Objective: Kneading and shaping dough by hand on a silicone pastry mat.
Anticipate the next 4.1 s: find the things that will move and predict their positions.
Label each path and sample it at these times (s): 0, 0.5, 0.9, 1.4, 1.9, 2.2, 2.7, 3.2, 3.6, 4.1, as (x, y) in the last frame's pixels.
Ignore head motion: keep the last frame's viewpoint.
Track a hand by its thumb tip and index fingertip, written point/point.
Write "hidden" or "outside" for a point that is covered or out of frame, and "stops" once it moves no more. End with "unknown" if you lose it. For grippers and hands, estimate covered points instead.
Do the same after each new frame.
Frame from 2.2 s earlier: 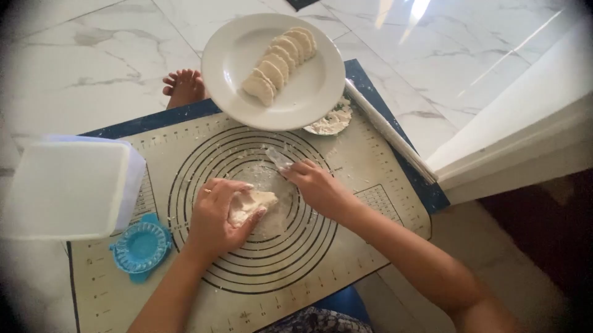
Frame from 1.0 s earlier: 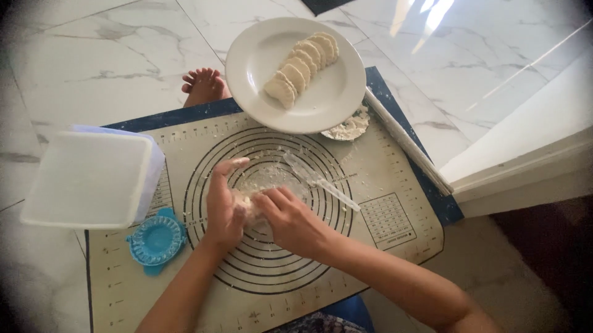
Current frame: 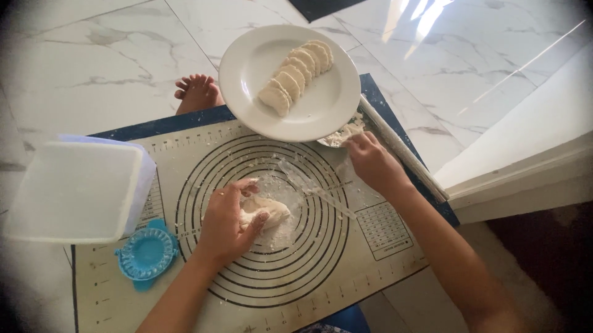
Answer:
lump of dough: (264, 212) (264, 212) (262, 212) (254, 217) (254, 217) (254, 217) (230, 217) (234, 203) (239, 182) (227, 201)
left hand: (267, 215)/(255, 183) (266, 212)/(253, 183) (263, 211)/(251, 182) (237, 204)/(232, 173) (222, 198)/(226, 169) (207, 189)/(225, 170) (170, 205)/(205, 166) (167, 201)/(189, 168) (172, 189)/(181, 169) (212, 189)/(216, 179)
right hand: (348, 150)/(346, 148) (348, 160)/(348, 153) (332, 186)/(320, 181) (332, 137)/(333, 129) (345, 124)/(342, 126) (299, 181)/(285, 181) (224, 233)/(223, 193) (223, 220)/(236, 200) (224, 195)/(235, 179) (243, 233)/(243, 217)

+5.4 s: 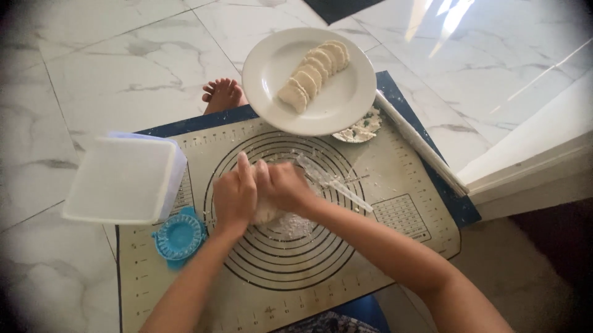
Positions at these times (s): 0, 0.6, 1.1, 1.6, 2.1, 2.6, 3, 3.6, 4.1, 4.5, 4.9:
lump of dough: (264, 209) (268, 196) (261, 185) (261, 210) (261, 208) (244, 201) (276, 215) (246, 188) (240, 186) (225, 190) (218, 190)
clear plastic knife: (334, 182) (334, 182) (334, 182) (334, 182) (334, 182) (334, 182) (334, 182) (323, 179) (329, 163) (315, 191) (299, 216)
left hand: (236, 156)/(257, 190) (249, 179)/(250, 172) (272, 180)/(259, 181) (253, 163)/(253, 181) (252, 159)/(252, 183) (232, 158)/(228, 188) (278, 180)/(261, 194) (179, 177)/(221, 199) (170, 170)/(208, 196) (174, 166)/(198, 181) (179, 170)/(198, 174)
right hand: (254, 169)/(263, 188) (271, 229)/(274, 188) (252, 190)/(258, 178) (253, 166)/(262, 177) (256, 161)/(268, 181) (232, 164)/(245, 178) (269, 188)/(278, 192) (330, 181)/(331, 181) (341, 168)/(339, 164) (324, 191)/(324, 195) (310, 216)/(308, 221)

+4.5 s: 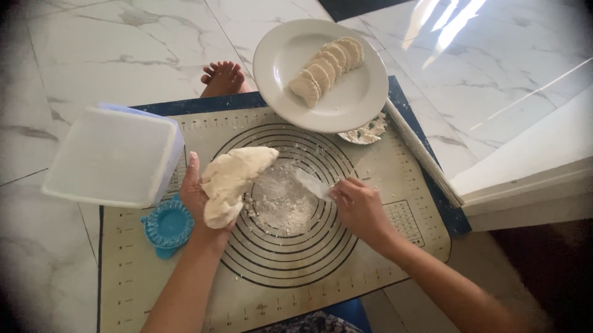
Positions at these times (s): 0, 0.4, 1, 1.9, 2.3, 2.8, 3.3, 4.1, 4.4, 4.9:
lump of dough: (232, 181) (224, 181) (219, 183) (216, 185) (244, 189) (284, 207) (284, 207) (266, 199) (262, 201) (287, 177)
clear plastic knife: (321, 189) (304, 212) (311, 159) (265, 202) (305, 222) (304, 170) (322, 214) (350, 171) stops
left hand: (182, 153)/(206, 170) (186, 157)/(205, 163) (183, 164)/(197, 163) (180, 165)/(198, 176) (223, 162)/(228, 179) (271, 188)/(255, 169) (263, 178)/(245, 162) (179, 194)/(187, 161) (203, 192)/(199, 164) (225, 179)/(209, 161)
right hand: (330, 190)/(328, 194) (315, 213)/(313, 218) (321, 165)/(320, 167) (272, 192)/(266, 195) (315, 207)/(313, 205) (322, 176)/(310, 170) (327, 219)/(316, 215) (246, 206)/(259, 179) (241, 210)/(257, 197) (276, 160)/(285, 163)

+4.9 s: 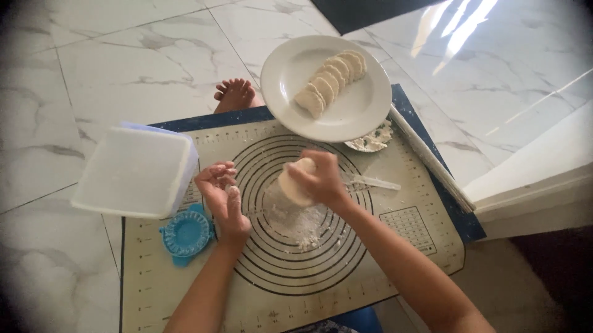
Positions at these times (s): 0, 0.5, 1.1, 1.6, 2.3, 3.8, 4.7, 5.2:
lump of dough: (296, 182) (299, 234) (349, 206) (288, 200) (309, 198) (278, 193) (260, 189) (255, 188)
clear plastic knife: (363, 180) (363, 180) (363, 180) (363, 180) (363, 180) (384, 170) (312, 175) (306, 162)
left hand: (236, 185)/(221, 168) (240, 182)/(223, 163) (248, 184)/(227, 164) (242, 183)/(223, 165) (322, 213)/(309, 175) (268, 173)/(275, 176) (242, 166)/(250, 168) (234, 166)/(244, 166)
right hand: (286, 166)/(294, 169) (282, 235)/(291, 234) (340, 186)/(350, 188) (277, 184)/(292, 175) (325, 216)/(317, 212) (396, 179)/(395, 183) (321, 184)/(321, 181) (316, 165)/(313, 164)

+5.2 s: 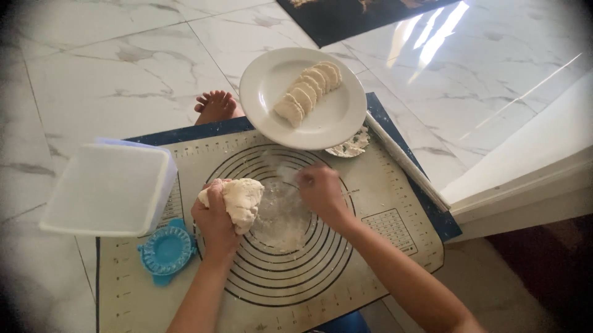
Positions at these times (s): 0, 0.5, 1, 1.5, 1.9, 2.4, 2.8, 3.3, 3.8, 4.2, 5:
lump of dough: (238, 202) (215, 198) (210, 199) (205, 201) (208, 200) (209, 201) (213, 203) stops
clear plastic knife: (288, 174) (305, 161) (267, 194) (247, 166) (279, 202) (283, 193) (292, 179) (286, 181) (280, 200) (279, 197) (264, 207)
left hand: (216, 181)/(226, 181) (184, 182)/(195, 179) (178, 184)/(190, 182) (172, 186)/(185, 182) (173, 184)/(187, 182) (178, 184)/(191, 180) (180, 184)/(192, 184) (180, 184)/(190, 184) (184, 183)/(197, 182) stops
right hand: (299, 176)/(296, 175) (316, 166)/(313, 166) (277, 194)/(278, 191) (260, 167)/(259, 165) (296, 195)/(292, 194) (294, 192)/(291, 191) (305, 182)/(306, 184) (300, 184)/(301, 184) (296, 196)/(294, 202) (293, 200)/(295, 202) (280, 208)/(281, 212)

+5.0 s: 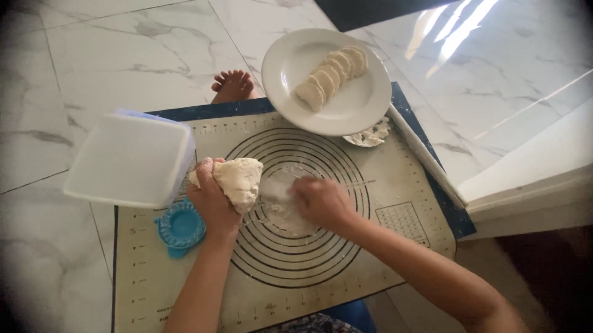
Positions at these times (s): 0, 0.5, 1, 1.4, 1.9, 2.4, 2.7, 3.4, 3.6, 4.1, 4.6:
lump of dough: (236, 182) (236, 179) (240, 179) (237, 179) (236, 179) (236, 180) (236, 181) (235, 186) (236, 184) (252, 189) (249, 189)
clear plastic knife: (282, 190) (300, 194) (322, 186) (305, 207) (277, 215) (281, 205) (283, 213) (302, 180) (282, 158) (268, 193) (294, 206)
left hand: (206, 160)/(217, 157) (206, 157)/(216, 157) (209, 156)/(221, 157) (207, 156)/(215, 160) (206, 157)/(216, 160) (206, 159)/(214, 159) (205, 158)/(215, 160) (193, 162)/(213, 170) (197, 166)/(222, 165) (225, 175)/(239, 170) (221, 165)/(235, 170)
right hand: (297, 192)/(297, 196) (317, 197)/(315, 202) (340, 190)/(339, 197) (321, 213)/(320, 220) (295, 218)/(295, 226) (297, 210)/(298, 217) (302, 213)/(303, 219) (320, 190)/(315, 198) (299, 173)/(293, 169) (286, 205)/(271, 193) (320, 223)/(306, 213)

